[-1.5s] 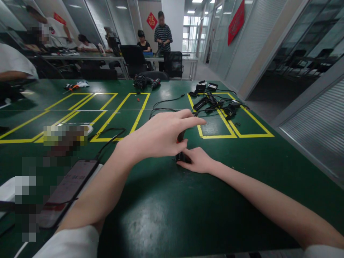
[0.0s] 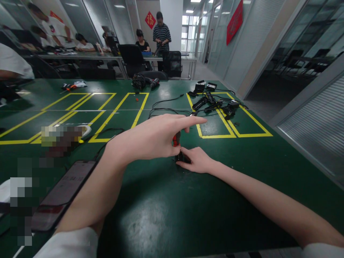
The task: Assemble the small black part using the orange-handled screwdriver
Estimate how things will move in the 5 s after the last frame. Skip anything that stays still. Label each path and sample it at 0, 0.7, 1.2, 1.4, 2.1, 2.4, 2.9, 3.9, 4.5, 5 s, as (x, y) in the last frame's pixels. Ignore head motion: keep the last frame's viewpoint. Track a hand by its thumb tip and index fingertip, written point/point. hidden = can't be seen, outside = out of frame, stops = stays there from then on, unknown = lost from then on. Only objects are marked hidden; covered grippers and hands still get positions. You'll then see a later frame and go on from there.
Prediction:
orange-handled screwdriver: (176, 140) (176, 138) (172, 139) (169, 138) (173, 137) (173, 140) (175, 140) (179, 136) (182, 142) (180, 142)
left hand: (179, 144)/(207, 123) (180, 144)/(204, 125) (179, 144)/(199, 123) (172, 145)/(196, 122) (179, 142)/(196, 129) (176, 144)/(199, 129) (181, 140)/(202, 130) (185, 137)/(199, 130) (187, 137)/(201, 134) (185, 140)/(202, 131)

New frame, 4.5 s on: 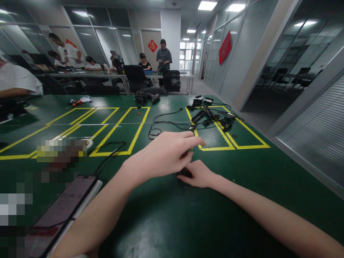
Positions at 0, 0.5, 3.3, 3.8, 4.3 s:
small black part: (185, 173) (185, 174) (178, 178) stops

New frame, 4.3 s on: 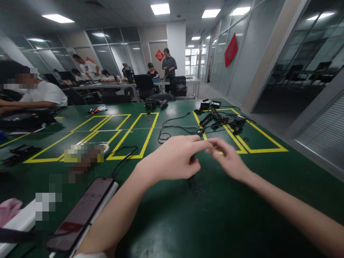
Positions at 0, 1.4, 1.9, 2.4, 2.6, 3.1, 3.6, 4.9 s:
small black part: (191, 181) (200, 176) (197, 175) (198, 176) (198, 176) (198, 176) stops
left hand: (196, 159)/(211, 151) (196, 162)/(209, 155) (196, 158)/(209, 152) (195, 160)/(204, 157) (197, 159)/(204, 158) (198, 156)/(211, 152) (196, 157)/(212, 148) (197, 156)/(212, 147)
right hand: (201, 162)/(197, 152) (189, 181)/(190, 177) stops

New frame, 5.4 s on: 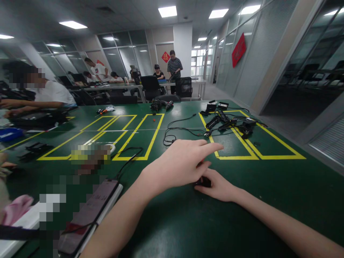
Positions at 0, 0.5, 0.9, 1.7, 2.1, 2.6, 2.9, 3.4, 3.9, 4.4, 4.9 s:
left hand: (205, 162)/(223, 150) (203, 162)/(215, 158) (203, 162)/(216, 157) (206, 164)/(219, 159) (210, 160)/(221, 153) (208, 159)/(217, 155) (210, 163)/(220, 156) (206, 160)/(220, 156) (210, 159)/(217, 151) (206, 164)/(220, 154) (205, 156)/(220, 151)

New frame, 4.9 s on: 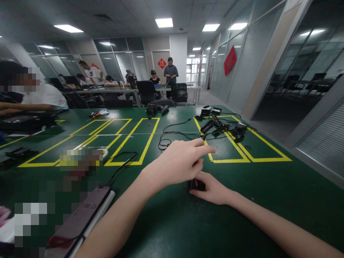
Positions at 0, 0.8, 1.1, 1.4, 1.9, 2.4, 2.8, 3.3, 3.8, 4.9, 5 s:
orange-handled screwdriver: (194, 166) (194, 166) (195, 164) (194, 164) (196, 162) (195, 166) (196, 169) (196, 163) (195, 165) (187, 165) (187, 167)
small black part: (197, 185) (198, 186) (197, 185) (192, 185) (192, 185) (192, 185) (192, 185) (190, 186) (192, 182) (191, 170) (185, 168)
left hand: (199, 160)/(213, 154) (201, 165)/(212, 156) (204, 162)/(208, 157) (200, 160)/(208, 160) (201, 160)/(211, 158) (199, 164)/(212, 160) (202, 166)/(214, 160) (202, 160)/(212, 156) (203, 145)/(211, 158) (194, 175)/(190, 180) (195, 176)/(187, 180)
right hand: (192, 193)/(190, 187) (192, 193)/(192, 185) (192, 192)/(192, 186) (200, 173)/(206, 175) unknown

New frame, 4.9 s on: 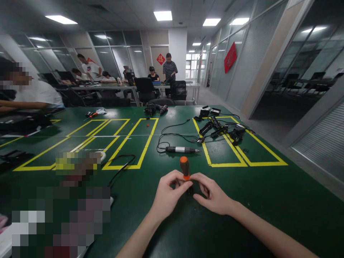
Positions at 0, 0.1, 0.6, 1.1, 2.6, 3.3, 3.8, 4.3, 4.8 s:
orange-handled screwdriver: (185, 171) (185, 174) (189, 174) (193, 176) (191, 171) (195, 166) (190, 170) (190, 170) (199, 169)
small black part: (189, 189) (183, 186) (182, 192) (182, 196) (182, 196) (182, 195) (182, 198) (184, 199) (185, 199)
left hand: (192, 183)/(188, 187) (193, 184)/(185, 187) (192, 189)/(188, 185) (189, 198)/(188, 190) (188, 198)/(185, 195) (188, 199)/(187, 193) stops
right hand: (194, 197)/(188, 182) (196, 193)/(191, 179) (186, 183)/(187, 184) (185, 191)/(190, 182) (191, 181)/(187, 180) (189, 183)/(189, 179) (190, 183)/(186, 184) (190, 182)/(188, 185) (195, 182)/(192, 183)

